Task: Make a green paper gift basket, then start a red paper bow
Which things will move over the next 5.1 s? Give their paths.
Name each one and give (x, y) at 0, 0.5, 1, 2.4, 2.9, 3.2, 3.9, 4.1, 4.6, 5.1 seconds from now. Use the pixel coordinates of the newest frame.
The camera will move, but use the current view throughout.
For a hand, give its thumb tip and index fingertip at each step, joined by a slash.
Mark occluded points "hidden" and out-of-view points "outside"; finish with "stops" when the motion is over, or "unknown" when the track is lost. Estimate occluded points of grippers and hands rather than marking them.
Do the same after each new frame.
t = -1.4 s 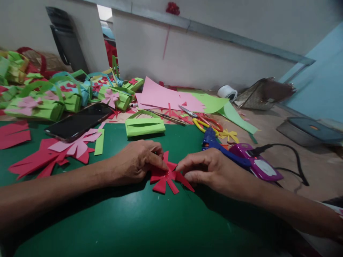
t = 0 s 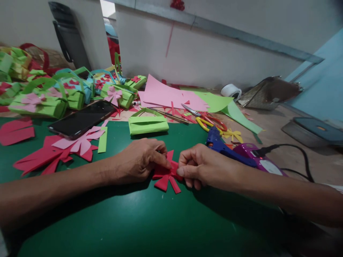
left hand: (158, 163)/(173, 173) (159, 163)/(172, 174) (161, 162)/(172, 173) (159, 162)/(173, 173) (158, 162)/(173, 173) (156, 162)/(171, 172) (155, 198)/(163, 197) (157, 198)/(161, 197) (156, 194)/(162, 194) (160, 190)/(160, 184)
right hand: (178, 173)/(184, 176) (180, 175)/(186, 180) (180, 173)/(186, 179) (178, 173)/(186, 178) (173, 173)/(174, 157) (175, 176)/(175, 156) (174, 173)/(167, 146) (173, 173)/(165, 146) stops

